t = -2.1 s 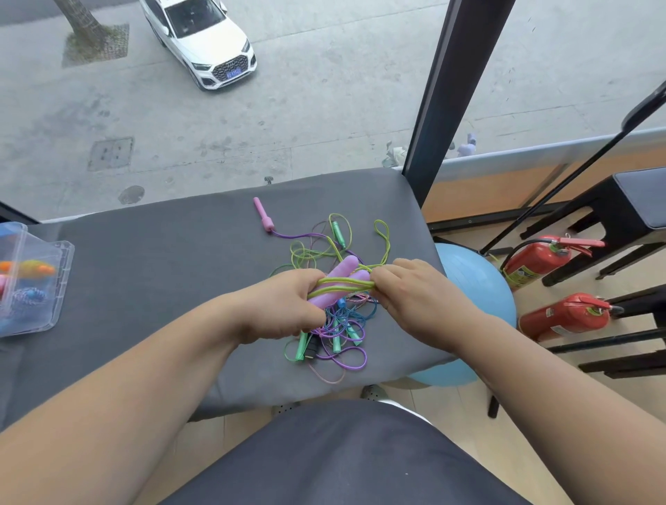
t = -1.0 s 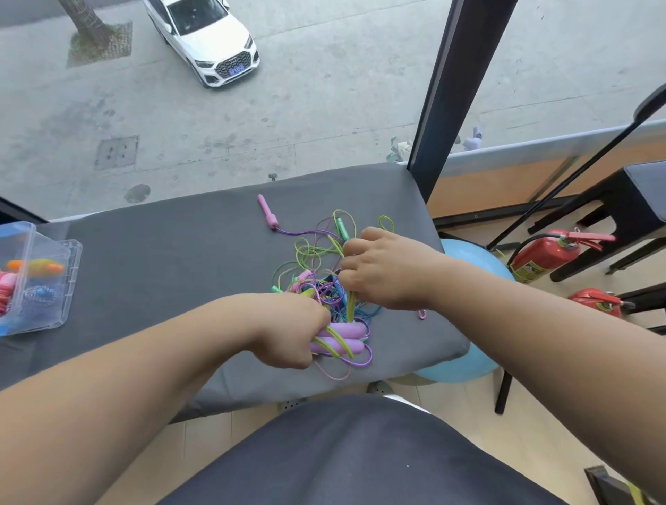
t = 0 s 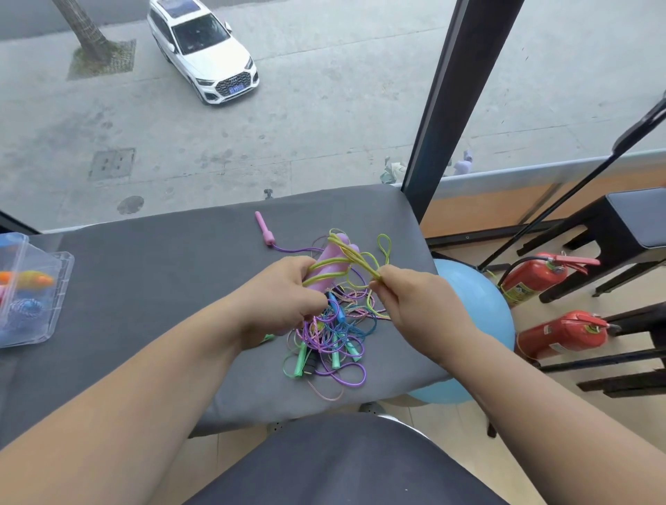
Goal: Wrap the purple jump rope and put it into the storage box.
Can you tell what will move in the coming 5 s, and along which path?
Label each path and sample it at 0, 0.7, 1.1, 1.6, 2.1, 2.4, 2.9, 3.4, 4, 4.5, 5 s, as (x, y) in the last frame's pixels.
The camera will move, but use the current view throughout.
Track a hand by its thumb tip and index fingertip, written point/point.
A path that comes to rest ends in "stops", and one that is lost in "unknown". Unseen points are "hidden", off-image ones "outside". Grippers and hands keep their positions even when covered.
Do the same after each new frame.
jump rope with lilac handles and yellow-green cord: (328, 269) (305, 267) (318, 267) (327, 351) (311, 289) (320, 289) (317, 275) (317, 280) (305, 271) (291, 276) (309, 278)
left hand: (314, 308)/(317, 294) (308, 305)/(308, 286) (313, 309)/(327, 284) (298, 363)/(301, 348) (290, 321)/(293, 315) (310, 326)/(309, 297) (325, 306)/(307, 278) (324, 313)/(318, 281) (313, 296)/(323, 259) (290, 306)/(284, 277) (309, 311)/(300, 281)
right hand: (373, 278)/(389, 291) (373, 254)/(375, 258) (368, 271)/(370, 273) (345, 301)/(346, 302) (343, 298)/(363, 299) (358, 299)/(374, 300) (368, 274)/(379, 276) (369, 274)/(375, 281) (375, 306)/(359, 296) (343, 261)/(347, 304) (345, 301)/(358, 312)

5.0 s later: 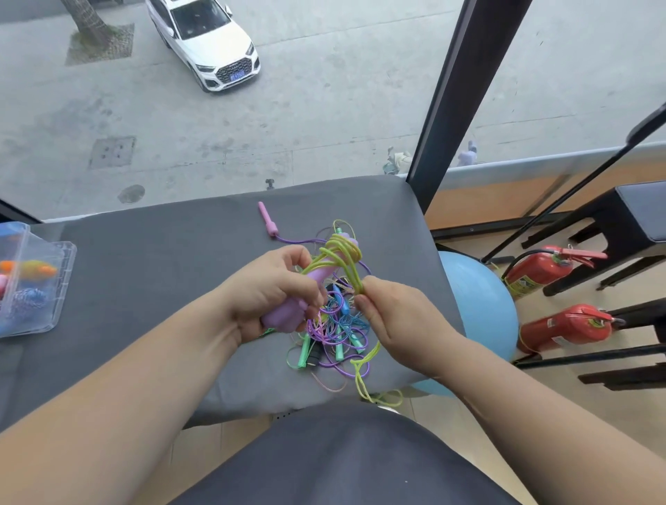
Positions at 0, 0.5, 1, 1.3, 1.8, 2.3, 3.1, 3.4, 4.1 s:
jump rope with lilac handles and yellow-green cord: (317, 273) (339, 356) (317, 317) (330, 293) (351, 304) (374, 359) (268, 305) (224, 310) (176, 293)
left hand: (318, 306)/(309, 276) (307, 372)/(321, 346) (304, 339)/(308, 318) (329, 325)/(321, 300) (366, 331)/(355, 309) (383, 393)/(373, 365) (281, 331)/(255, 317) (240, 333)/(216, 318) (156, 311)/(196, 296)
right hand: (355, 296)/(367, 307) (356, 313)/(366, 312) (336, 311)/(348, 313) (355, 306)/(349, 293) (397, 316)/(405, 325) (384, 337)/(381, 336) (278, 313)/(274, 305) (234, 312)/(226, 301) (201, 300)/(217, 301)

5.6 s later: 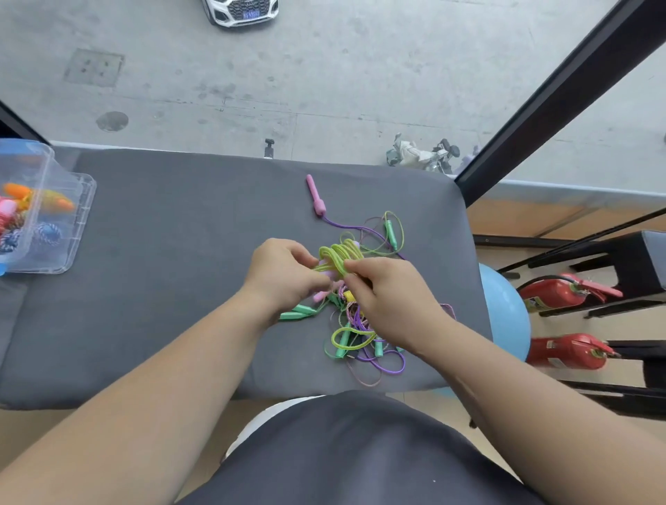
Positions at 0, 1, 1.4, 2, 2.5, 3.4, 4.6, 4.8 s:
jump rope with lilac handles and yellow-green cord: (333, 263) (338, 253) (364, 253) (363, 348) (369, 334) (420, 271) (400, 288) (408, 282)
left hand: (331, 289)/(319, 278) (337, 274)/(322, 264) (357, 274)/(362, 271) (342, 361)/(347, 343) (356, 341)/(351, 329) (411, 287)/(410, 283) (390, 307)/(377, 290) (400, 298)/(382, 284)
right hand: (349, 272)/(344, 283) (371, 283)/(355, 274) (377, 283)/(392, 293) (390, 331)/(392, 336) (375, 302)/(385, 322) (428, 287)/(421, 265) (418, 308)/(433, 314) (421, 311)/(428, 314)

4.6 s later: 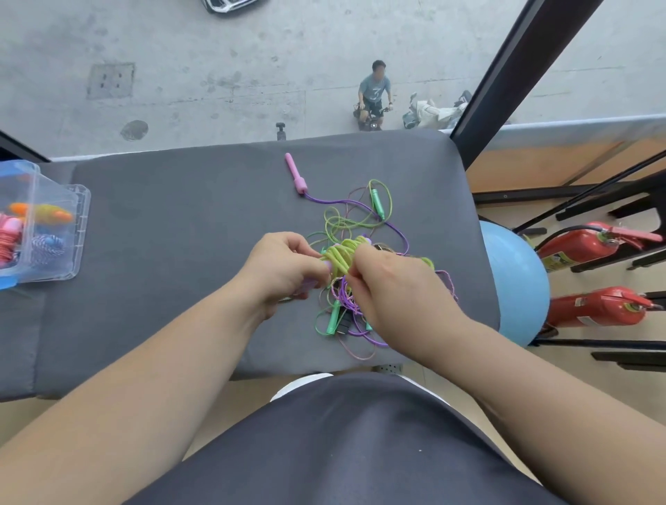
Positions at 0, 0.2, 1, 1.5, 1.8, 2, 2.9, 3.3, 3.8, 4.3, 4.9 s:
jump rope with lilac handles and yellow-green cord: (336, 260) (339, 253) (362, 319) (310, 392) (197, 393) (131, 399) outside outside outside outside outside
left hand: (332, 281)/(316, 265) (330, 271)/(313, 258) (360, 339)/(357, 336) (292, 407)/(284, 395) (178, 402)/(165, 392) (128, 388)/(85, 394) outside/(4, 378) outside outside outside outside
right hand: (355, 279)/(367, 284) (357, 282)/(363, 284) (362, 343)/(371, 356) (303, 359)/(312, 365) (185, 363)/(201, 371) (141, 359)/(148, 370) (26, 377)/(25, 385) outside outside outside outside

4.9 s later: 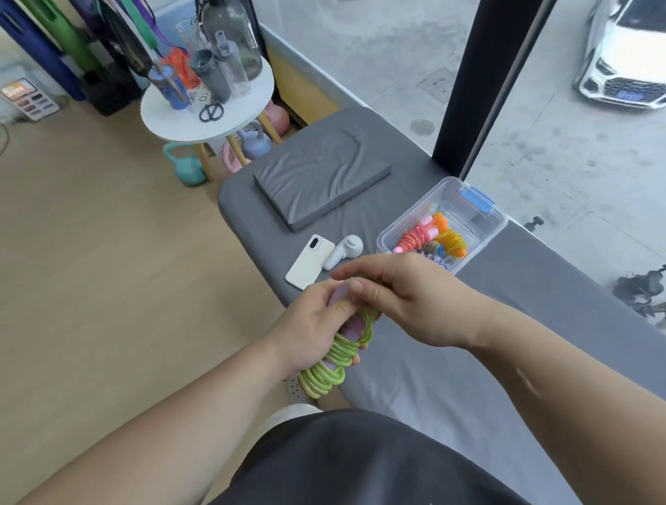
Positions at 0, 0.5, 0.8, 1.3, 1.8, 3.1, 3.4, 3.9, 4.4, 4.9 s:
jump rope with lilac handles and yellow-green cord: (339, 345) (341, 330) (335, 323) (355, 312) (358, 300) (368, 313) (375, 295) (381, 298) (400, 263) (414, 238)
left hand: (368, 282)/(369, 319) (351, 320)/(343, 307) (340, 319)/(335, 303) (342, 319)/(334, 298) (368, 298)/(351, 280) (395, 260)/(379, 277) (391, 238)/(384, 259) (409, 244)/(393, 262) (409, 227)/(406, 234) (417, 217)/(419, 220)
right hand: (351, 282)/(334, 280) (362, 288)/(376, 290) (365, 281)/(369, 291) (359, 282)/(385, 285) (384, 258)/(392, 271) (368, 297)/(389, 290) (377, 267)/(397, 266) (380, 280)/(406, 270) (407, 251)/(418, 234) (408, 230)/(417, 230)

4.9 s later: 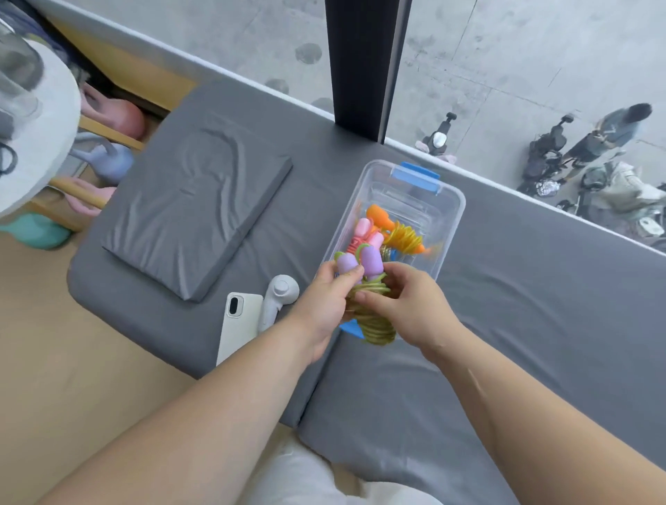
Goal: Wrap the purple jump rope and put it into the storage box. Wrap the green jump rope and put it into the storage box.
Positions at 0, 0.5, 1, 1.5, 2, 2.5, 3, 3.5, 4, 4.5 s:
jump rope with lilac handles and yellow-green cord: (366, 295) (386, 273) (366, 276) (359, 292) (355, 296) (353, 304) (353, 304) (353, 304) hidden hidden
left hand: (360, 267)/(363, 268) (379, 261)/(387, 259) (359, 277)/(361, 278) (326, 294)/(329, 257) (333, 311)/(323, 259) (325, 388)/(308, 330) outside/(310, 491) outside outside outside
right hand: (355, 296)/(366, 282) (378, 270)/(388, 252) (366, 284)/(365, 266) (365, 288)/(365, 279) (371, 292)/(357, 257) (374, 386)/(380, 339) outside outside outside outside

